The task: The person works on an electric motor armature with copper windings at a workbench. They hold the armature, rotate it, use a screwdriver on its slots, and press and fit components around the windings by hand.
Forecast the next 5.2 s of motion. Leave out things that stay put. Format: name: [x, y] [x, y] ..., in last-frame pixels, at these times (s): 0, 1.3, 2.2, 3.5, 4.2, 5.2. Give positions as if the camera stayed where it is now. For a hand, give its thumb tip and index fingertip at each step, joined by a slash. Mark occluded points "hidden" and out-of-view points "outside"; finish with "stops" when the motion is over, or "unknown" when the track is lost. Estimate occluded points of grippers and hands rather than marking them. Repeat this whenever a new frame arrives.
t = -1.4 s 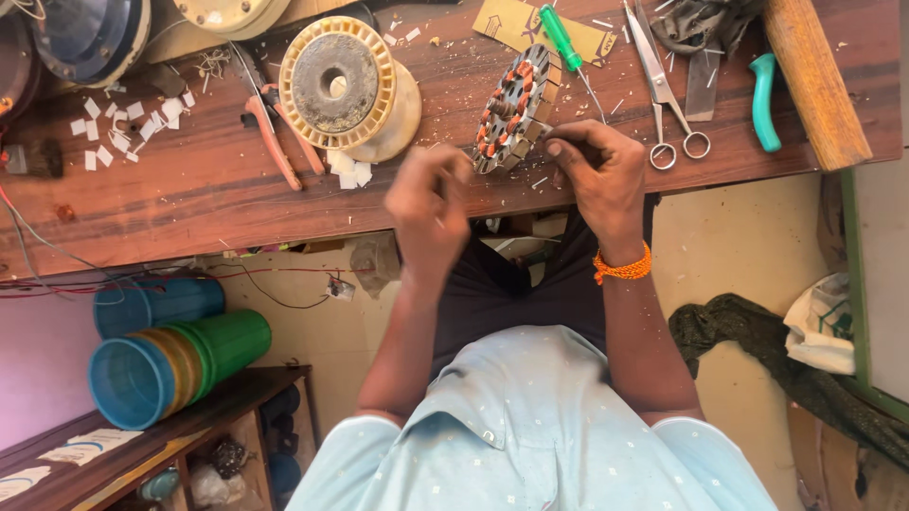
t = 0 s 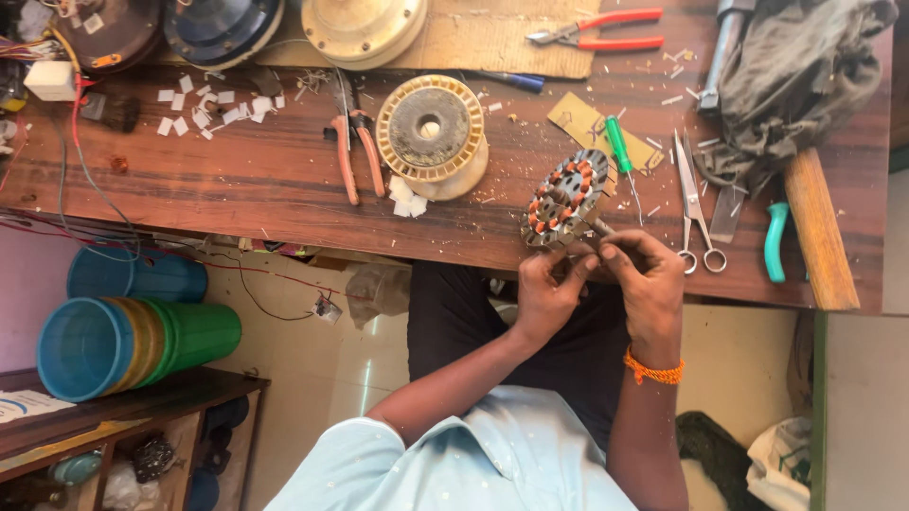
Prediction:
motor armature with copper windings: [570, 197] [568, 198] [570, 195] [577, 170] stops
left hand: [594, 259]/[591, 255] [585, 264]/[582, 266] [536, 248]/[535, 234] [544, 215]/[536, 203] stops
right hand: [605, 248]/[605, 242] [604, 254]/[599, 250] [608, 233]/[606, 237] [602, 209]/[597, 212] [597, 206]/[591, 207] [590, 201]/[587, 203]

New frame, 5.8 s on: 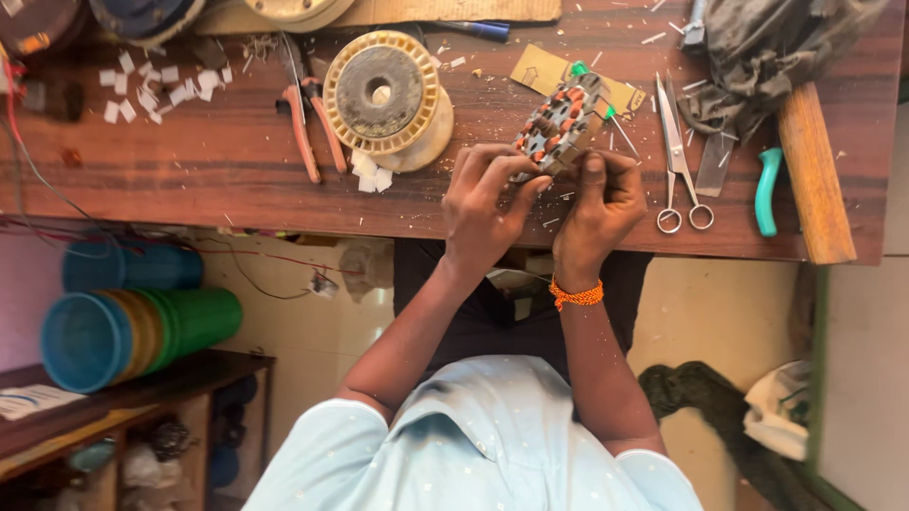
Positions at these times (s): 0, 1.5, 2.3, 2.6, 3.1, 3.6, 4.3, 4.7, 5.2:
left hand: [544, 178]/[530, 163] [575, 165]/[582, 145] [535, 159]/[531, 134] [535, 162]/[527, 139] [531, 164]/[520, 143] [529, 163]/[518, 143] [528, 166]/[517, 145] [557, 169]/[576, 149] [551, 161]/[563, 149]
right hand: [595, 155]/[589, 158] [605, 158]/[599, 154] [597, 153]/[590, 152] [591, 153]/[584, 151] [584, 151]/[578, 150] [573, 150]/[572, 147] [576, 145]/[573, 145] [585, 158]/[581, 154] [571, 157]/[567, 156]

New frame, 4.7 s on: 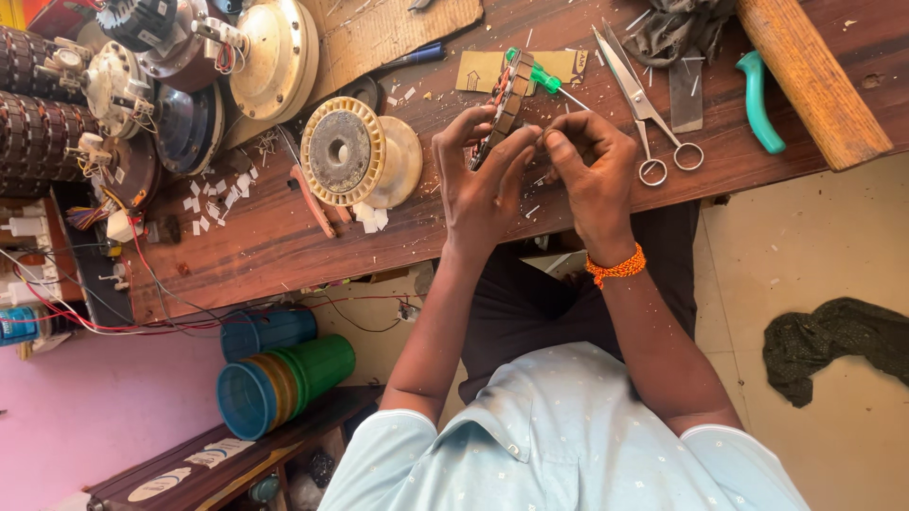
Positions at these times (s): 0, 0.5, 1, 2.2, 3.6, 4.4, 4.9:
motor armature with copper windings: [501, 108] [509, 103] [504, 104] [496, 112] [498, 111] [525, 102] [531, 99]
left hand: [525, 155]/[527, 132] [519, 149]/[521, 135] [512, 151]/[519, 140] [495, 156]/[467, 141] [502, 152]/[470, 133] [498, 120]/[487, 90] [522, 120]/[515, 110]
right hand: [552, 133]/[549, 130] [534, 139]/[536, 137] [559, 127]/[560, 132] [534, 134]/[532, 136] [518, 133]/[521, 133] [562, 106]/[561, 112] [564, 108]/[561, 115]

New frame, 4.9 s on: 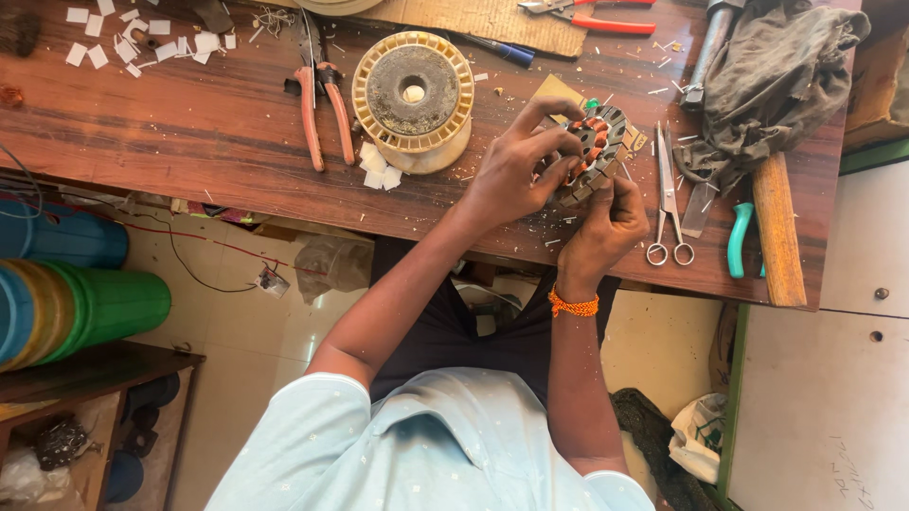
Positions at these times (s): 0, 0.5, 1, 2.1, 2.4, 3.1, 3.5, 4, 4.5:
motor armature with copper windings: [585, 153] [578, 152] [577, 151] [565, 177] [593, 213] [618, 184] [596, 142] [620, 119] [556, 142]
cream plastic spool: [412, 101] [412, 101] [412, 101] [412, 101] [421, 106] [528, 153] [514, 150] [528, 149] [514, 174]
left hand: [569, 165]/[572, 155] [533, 140]/[529, 131] [531, 145]/[533, 135] [408, 180]/[407, 172] [387, 97]/[346, 66] [466, 148]/[471, 124] [437, 168]/[450, 168] [488, 152]/[476, 113] [488, 158]/[464, 107]
right hand: [605, 175]/[595, 178] [614, 175]/[593, 187] [624, 176]/[600, 184] [591, 187]/[614, 150] [658, 233]/[668, 189] [692, 231]/[671, 199] [669, 179]/[647, 156] [696, 150]/[666, 128] [625, 151]/[599, 128]

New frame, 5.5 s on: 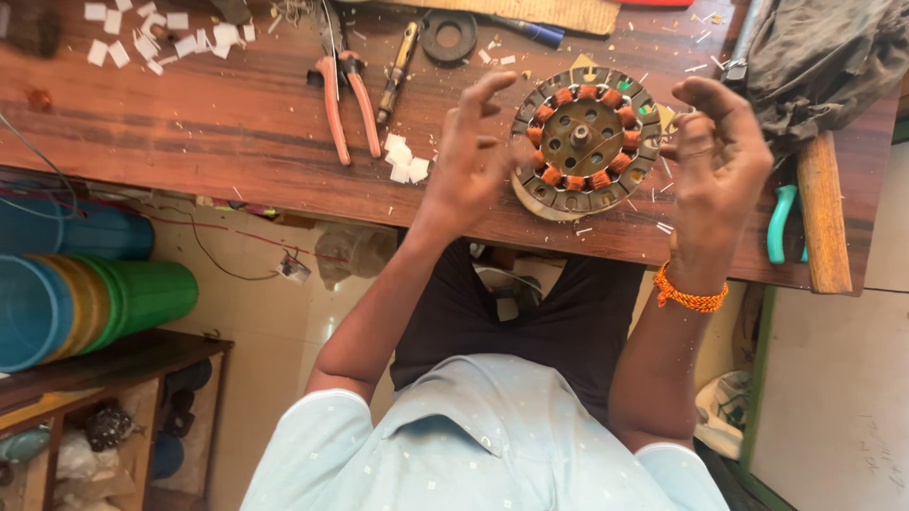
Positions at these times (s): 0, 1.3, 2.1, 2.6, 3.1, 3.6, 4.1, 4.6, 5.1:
motor armature with copper windings: [584, 139] [595, 153] [578, 153] stops
left hand: [538, 162]/[515, 77] [572, 237]/[595, 118] [533, 128]/[557, 137] [523, 137]/[546, 142] [536, 145]/[544, 148] [543, 137]/[554, 125] [564, 115]/[585, 103] [544, 144]/[549, 135] [549, 107]/[561, 96]
right hand: [699, 113]/[697, 89] [733, 182]/[730, 172] [688, 176]/[681, 171] [675, 177]/[668, 172] [678, 172]/[673, 167] [700, 171]/[688, 167] [719, 169]/[696, 167] [714, 168]/[691, 165] [730, 177]/[693, 169]

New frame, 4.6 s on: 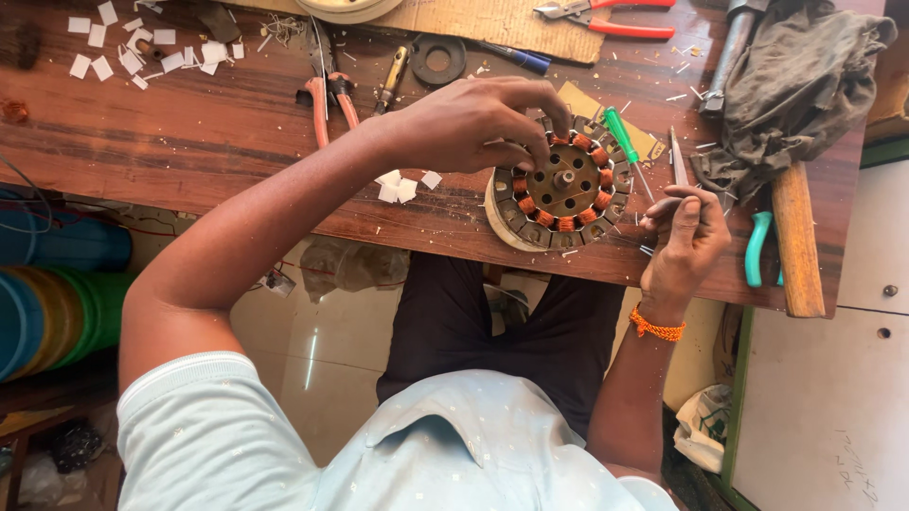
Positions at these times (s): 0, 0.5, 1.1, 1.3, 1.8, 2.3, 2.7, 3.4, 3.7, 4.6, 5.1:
left hand: [530, 172]/[535, 163] [535, 137]/[546, 127] [535, 188]/[539, 182] [524, 199]/[530, 183] [534, 161]/[537, 167] [518, 167]/[529, 139] [510, 189]/[523, 186] [509, 206]/[524, 182] [516, 204]/[528, 181] [554, 73]/[533, 63] [595, 94]/[593, 103]
right hand: [694, 197]/[671, 192] [708, 206]/[673, 196] [713, 211]/[677, 199] [720, 217]/[682, 201] [736, 222]/[694, 203] [732, 224]/[691, 206] [736, 226]/[694, 206] [751, 233]/[706, 212] stops

